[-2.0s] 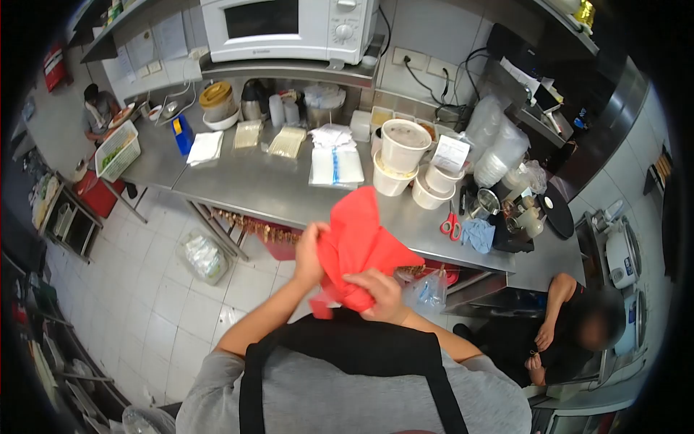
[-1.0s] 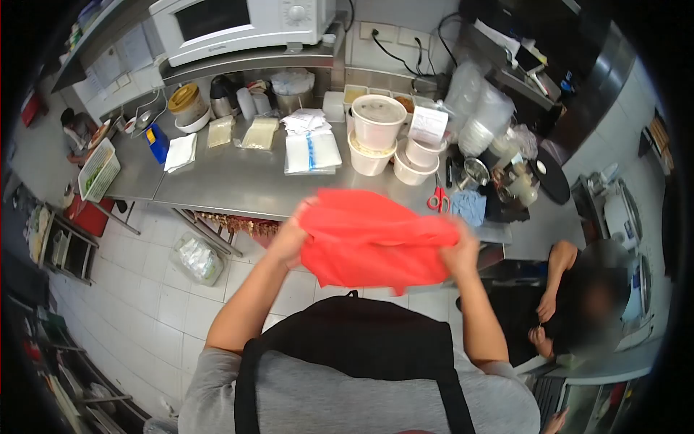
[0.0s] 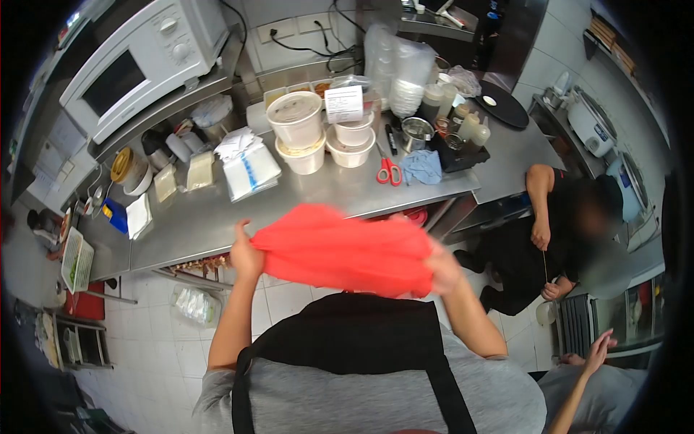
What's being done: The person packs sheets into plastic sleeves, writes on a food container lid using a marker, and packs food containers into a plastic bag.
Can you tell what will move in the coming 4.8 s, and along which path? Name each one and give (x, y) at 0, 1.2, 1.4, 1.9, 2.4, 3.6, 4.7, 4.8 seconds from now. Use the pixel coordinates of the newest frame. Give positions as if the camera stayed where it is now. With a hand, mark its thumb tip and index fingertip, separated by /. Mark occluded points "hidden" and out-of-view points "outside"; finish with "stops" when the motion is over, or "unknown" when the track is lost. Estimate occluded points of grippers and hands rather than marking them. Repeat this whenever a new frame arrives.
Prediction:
red carrier bag: (342, 252) (252, 213) (256, 206) (238, 219) (191, 204) (208, 222) (228, 212) (223, 211)
large white lidded tub of dark food: (296, 118) (296, 118) (296, 118) (296, 118) (299, 120) (225, 172) (266, 162) (266, 161)
white lidded tub of yellow food: (303, 155) (303, 155) (303, 155) (303, 155) (302, 155) (214, 212) (239, 190) (239, 190)
left hand: (263, 242)/(248, 222) (208, 233)/(195, 209) (226, 227)/(212, 200) (185, 237)/(187, 207) (161, 240)/(149, 216) (202, 243)/(190, 212) (210, 227)/(204, 199) (206, 223)/(197, 193)
right hand: (414, 265)/(399, 220) (321, 190)/(316, 173) (259, 206)/(250, 189) (271, 183)/(270, 171) (306, 154)/(315, 156) (229, 215)/(232, 210) (292, 152)/(294, 168) (280, 146)/(284, 154)

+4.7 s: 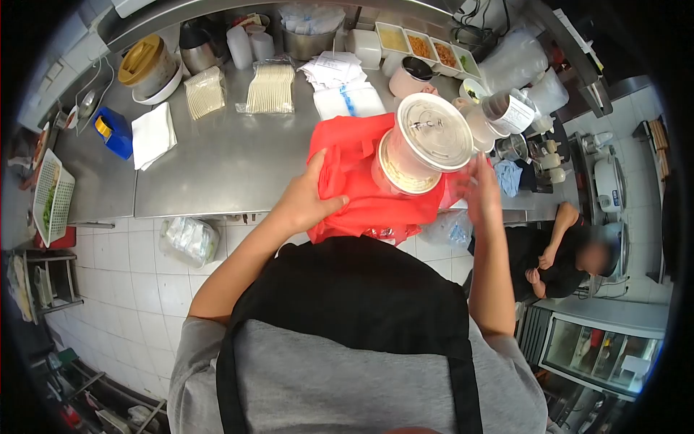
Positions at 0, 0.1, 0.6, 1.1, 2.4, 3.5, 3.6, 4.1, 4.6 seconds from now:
red carrier bag: (369, 184) (368, 182) (379, 203) (372, 191) (383, 190) (361, 202) (372, 205) stops
large white lidded tub of dark food: (429, 136) (431, 136) (349, 174) (346, 179) (363, 187) stops
wide white tub with handwritten lid: (478, 135) (478, 135) (478, 135) (478, 135) (480, 143) (358, 170) (368, 164) stops
small white tub with handwritten lid: (487, 122) (487, 122) (487, 122) (487, 122) (494, 131) (359, 139) (365, 139) (433, 131) (444, 166)
bagged clear cups with receipt: (510, 112) (510, 112) (510, 112) (510, 112) (516, 116) (379, 98) (390, 104) (468, 106) (473, 142)
left hand: (344, 202)/(323, 150) (337, 195)/(320, 141) (320, 217)/(301, 168) (308, 184)/(293, 137) (332, 192)/(335, 137) (323, 192)/(304, 127) (332, 186)/(308, 117) (424, 169)/(409, 112) (478, 185)/(522, 132)
right hand: (482, 154)/(463, 163) (470, 137)/(462, 144) (360, 137)/(359, 134) (351, 148)/(349, 139) (497, 155)/(497, 145) (405, 150)/(398, 140) (430, 131)/(421, 122) (490, 127)/(475, 121) (465, 158)/(456, 154)

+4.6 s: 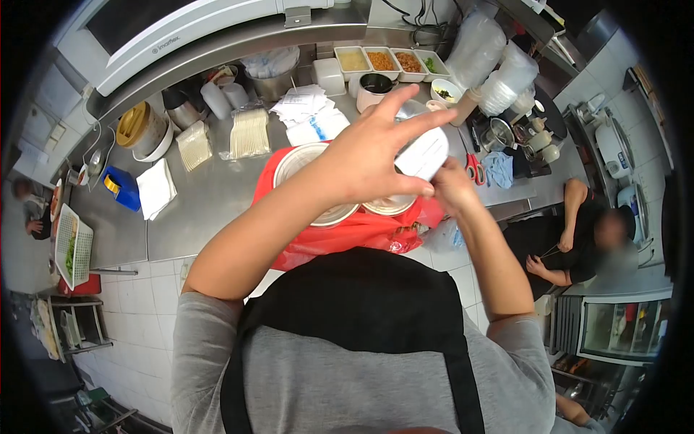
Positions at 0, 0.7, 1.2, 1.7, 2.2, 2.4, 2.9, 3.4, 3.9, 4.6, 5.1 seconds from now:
red carrier bag: (349, 222) (346, 220) (331, 227) (326, 222) (346, 228) (348, 227) (352, 194) (342, 193) (399, 183) (359, 178) (364, 185)
small white tub with handwritten lid: (403, 174) (388, 163) (388, 163) (388, 163) (388, 163) (388, 163) (388, 163) (419, 156) (409, 158) (401, 157) (401, 157)
bagged clear cups with receipt: (419, 143) (397, 151) (411, 170) (373, 217) (345, 253) (339, 272) (332, 199) (350, 210) stops
left hand: (417, 185)/(445, 116) (348, 266)/(375, 241) (359, 269)/(361, 256) (347, 268)/(348, 259) (357, 306)/(364, 296) (350, 310)/(354, 301) (341, 284)/(348, 274) (432, 192)/(449, 154) (416, 178)/(428, 136) (248, 67)/(245, 60) (222, 58)/(225, 53)
right hand: (422, 161)/(414, 158) (427, 139)/(382, 121) (456, 166)/(441, 135) (399, 220)/(387, 201) (386, 258)/(378, 239) (366, 277)/(362, 253) (358, 223)/(353, 202) (427, 188)/(441, 161) (527, 127)/(524, 89) (486, 233)/(495, 218) (435, 247)/(451, 235)

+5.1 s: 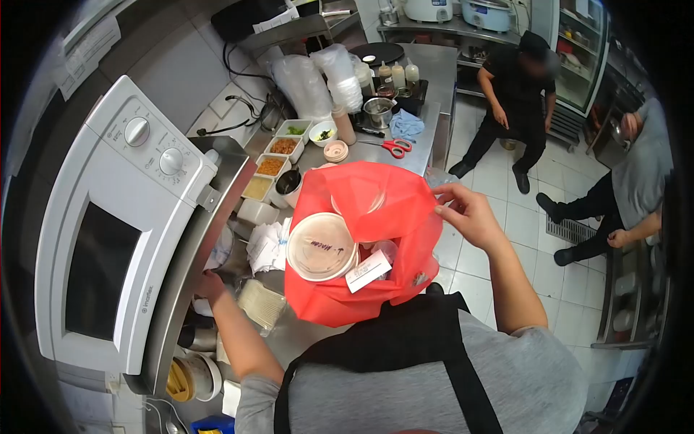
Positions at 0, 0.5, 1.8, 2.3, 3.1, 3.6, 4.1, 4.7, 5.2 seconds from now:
red carrier bag: (363, 239) (365, 246) (331, 259) (335, 249) (354, 256) (373, 272) (360, 256) (405, 203) (390, 209)
left hand: (183, 277)/(181, 272) (211, 323)/(211, 317) (282, 320)/(283, 303) (192, 236)/(189, 223) (233, 215)/(208, 180) (293, 263)/(294, 234) (301, 317)/(308, 305) (386, 250)/(333, 242) (371, 201)/(367, 193)
right hand: (438, 210)/(435, 193) (412, 265)/(410, 249) (351, 306)/(326, 297) (372, 84)/(351, 92) (302, 93)/(304, 139) (229, 132)/(213, 148) (229, 86)/(222, 91) (338, 160)/(313, 133) (289, 139)/(274, 139)

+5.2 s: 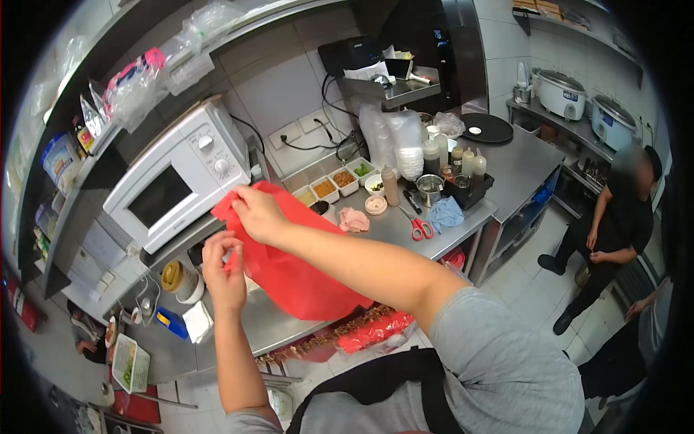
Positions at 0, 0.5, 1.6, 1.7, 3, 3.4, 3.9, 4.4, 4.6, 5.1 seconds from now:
red carrier bag: (295, 266) (306, 255) (571, 165) (569, 154) (486, 101) (476, 99) stops
left hand: (239, 249)/(237, 245) (275, 298)/(290, 286) (424, 343)/(411, 342) (413, 361)/(401, 366) (496, 278)/(488, 286) (496, 268)/(487, 276) (503, 277)/(495, 287) (511, 261)/(500, 270) (513, 285)/(502, 293) (492, 351)/(485, 358)
right hand: (234, 202)/(235, 197) (248, 130)/(236, 147) (597, 70)/(569, 75) (585, 59)/(561, 65) (508, 88)/(510, 87) (498, 142)/(500, 145) (484, 133)/(484, 136) (492, 140)/(492, 138) (501, 147)/(500, 145) (513, 181)/(511, 180)

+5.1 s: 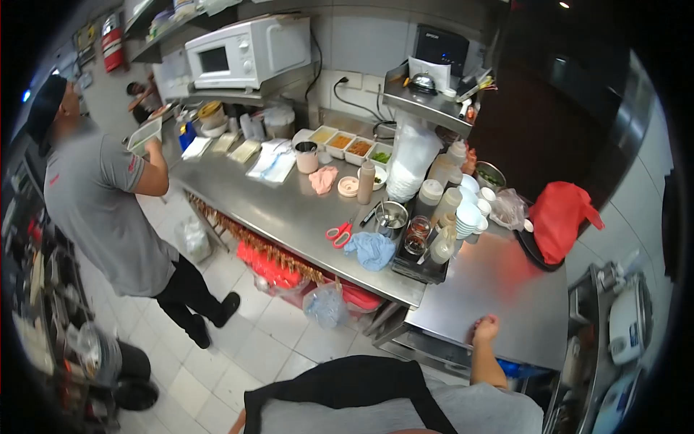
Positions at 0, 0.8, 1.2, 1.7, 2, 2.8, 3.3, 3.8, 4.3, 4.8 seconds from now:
squeeze bottle of brown sauce: (365, 182) (365, 182) (365, 182) (365, 182) (365, 182) (363, 171) (447, 180) (433, 207) hidden hidden
left hand: (279, 373)/(275, 372) (233, 327)/(233, 326) (209, 292)/(209, 292) (203, 221)/(200, 216) (200, 212)/(197, 206) (201, 220)/(200, 213) (166, 176)/(168, 173) (175, 205)/(177, 196) (200, 225)/(198, 215) (202, 230)/(201, 216)
right hand: (486, 317)/(487, 315) (269, 264)/(271, 261) (268, 229)/(268, 225) (436, 80)/(442, 65) (421, 82)/(429, 74) (356, 170)/(377, 165) (442, 171)/(471, 171) (438, 197)/(461, 194) (287, 194)/(288, 181) (279, 212)/(284, 203)

